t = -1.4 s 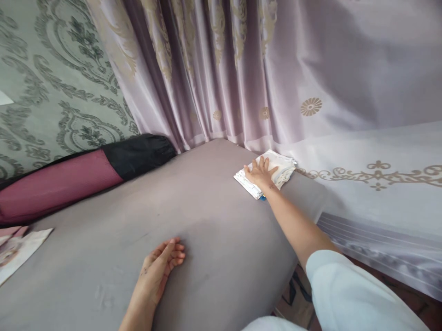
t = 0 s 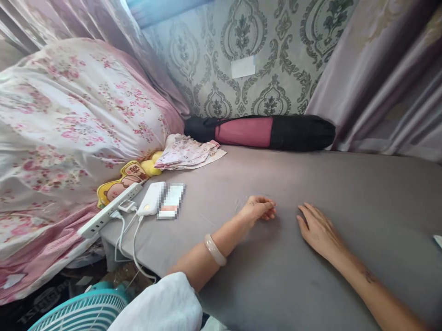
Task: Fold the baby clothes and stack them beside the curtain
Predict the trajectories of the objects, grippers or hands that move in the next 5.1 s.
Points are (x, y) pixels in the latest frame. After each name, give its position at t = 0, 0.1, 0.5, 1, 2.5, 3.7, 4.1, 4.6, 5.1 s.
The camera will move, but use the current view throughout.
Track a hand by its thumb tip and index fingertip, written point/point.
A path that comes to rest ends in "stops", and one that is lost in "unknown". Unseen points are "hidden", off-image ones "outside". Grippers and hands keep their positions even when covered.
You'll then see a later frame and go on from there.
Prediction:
pink patterned long-sleeve baby shirt: (188, 151) (188, 151) (188, 151) (188, 151) hidden (256, 184) (285, 190) (298, 204) (289, 206)
left hand: (274, 204)/(274, 206) (258, 194)/(257, 195) (201, 171)/(202, 169) (174, 163)/(174, 160) unknown
right hand: (301, 217)/(297, 208) (299, 217)/(296, 208) (299, 219)/(295, 206) (300, 217)/(298, 208) (301, 218)/(298, 208) (309, 211)/(308, 207) (353, 211)/(358, 220) (349, 208)/(329, 213) (323, 217)/(318, 216)

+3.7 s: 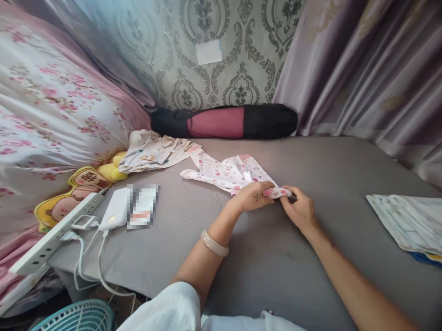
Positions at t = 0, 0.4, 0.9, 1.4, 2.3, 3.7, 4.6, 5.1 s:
pink patterned long-sleeve baby shirt: (233, 175) (260, 176) (272, 188) (264, 191) (289, 144) (294, 164) (278, 165) (292, 126)
left hand: (273, 201)/(277, 191) (246, 185)/(253, 172) (246, 178)/(249, 177) (244, 182)/(247, 184) (218, 79)/(220, 83) (259, 82)/(247, 86) (244, 64)/(232, 82) (229, 74)/(228, 82)
right hand: (282, 193)/(280, 189) (315, 187)/(319, 193) (312, 185)/(297, 191) (292, 196)/(289, 196) (420, 72)/(400, 81) (409, 76)/(377, 88) (400, 66)/(376, 85) (408, 60)/(392, 68)

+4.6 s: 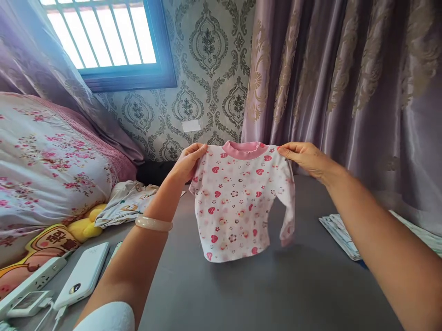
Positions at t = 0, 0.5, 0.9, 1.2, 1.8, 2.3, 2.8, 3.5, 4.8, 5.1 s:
pink patterned long-sleeve baby shirt: (236, 198) (240, 175) (235, 203) (239, 249) (239, 258) (237, 243) (235, 246) (231, 244) stops
left hand: (211, 146)/(206, 151) (204, 149)/(203, 151) (192, 151)/(191, 152) (208, 190)/(206, 194) (213, 207)/(213, 208) (213, 200)/(213, 202) (226, 201)/(222, 202) (209, 204)/(203, 206) (179, 198)/(174, 199) (177, 201)/(176, 199)
right hand: (276, 148)/(275, 153) (279, 145)/(279, 146) (287, 145)/(285, 145) (263, 183)/(264, 184) (258, 203)/(257, 204) (257, 199)/(254, 199) (238, 205)/(241, 199) stops

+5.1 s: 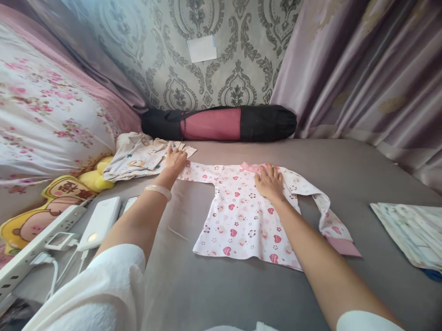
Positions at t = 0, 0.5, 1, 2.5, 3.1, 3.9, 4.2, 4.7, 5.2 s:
pink patterned long-sleeve baby shirt: (245, 211) (246, 211) (246, 211) (255, 210) stops
left hand: (187, 161)/(186, 159) (233, 183)/(233, 175) (229, 183)/(227, 173) (333, 194)/(322, 207) (292, 164)/(296, 159) (281, 182)/(287, 179) (289, 186)/(285, 176) (299, 192)/(287, 175) (315, 252)/(301, 243)
right hand: (257, 174)/(261, 167) (258, 174)/(261, 167) (260, 181)/(258, 173) (319, 186)/(319, 187) (326, 193)/(336, 200) (365, 166)/(382, 155) (344, 178)/(377, 166) (328, 191)/(361, 179) (328, 190)/(339, 178)

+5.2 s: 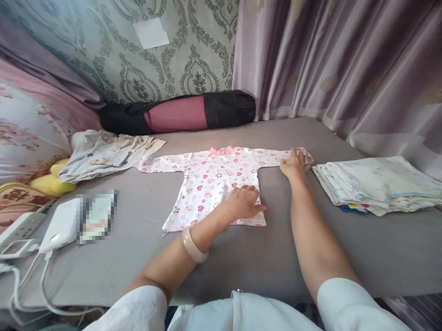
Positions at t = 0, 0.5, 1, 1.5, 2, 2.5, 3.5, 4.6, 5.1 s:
left hand: (265, 208)/(257, 204) (266, 229)/(259, 222) (264, 220)/(261, 223) (275, 223)/(269, 225) (217, 192)/(213, 181) (201, 185)/(196, 174) (217, 184)/(211, 171) (219, 155)/(212, 149) (217, 182)/(215, 169)
right hand: (283, 160)/(291, 149) (261, 170)/(256, 170) (258, 171)/(253, 172) (260, 168)/(255, 170) (220, 189)/(221, 178) (238, 179)/(244, 167) (224, 183)/(224, 172) (224, 155)/(228, 149) (222, 182)/(224, 170)

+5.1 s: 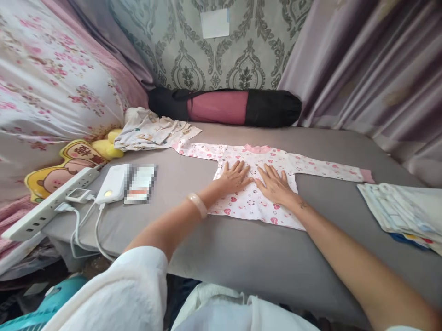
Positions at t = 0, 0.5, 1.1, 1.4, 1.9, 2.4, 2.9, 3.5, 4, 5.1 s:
pink patterned long-sleeve baby shirt: (254, 184) (254, 184) (254, 184) (255, 186) (255, 185) (254, 186) (260, 186) (276, 183) (283, 179) (264, 189)
left hand: (253, 179)/(250, 166) (232, 195)/(234, 180) (232, 187)/(233, 176) (232, 187)/(233, 176) (233, 187)/(234, 176) (233, 186)/(234, 176) (243, 170)/(238, 176) (293, 169)/(292, 161) (302, 168)/(294, 157) (254, 150)/(255, 152)
right hand: (256, 180)/(258, 168) (270, 205)/(266, 189) (342, 172)/(338, 170) (353, 172)/(353, 169) (349, 177)/(353, 172) (344, 166)/(345, 164) (345, 143)/(351, 143) (370, 136)/(380, 134) (389, 130)/(395, 126) (297, 139)/(302, 136)

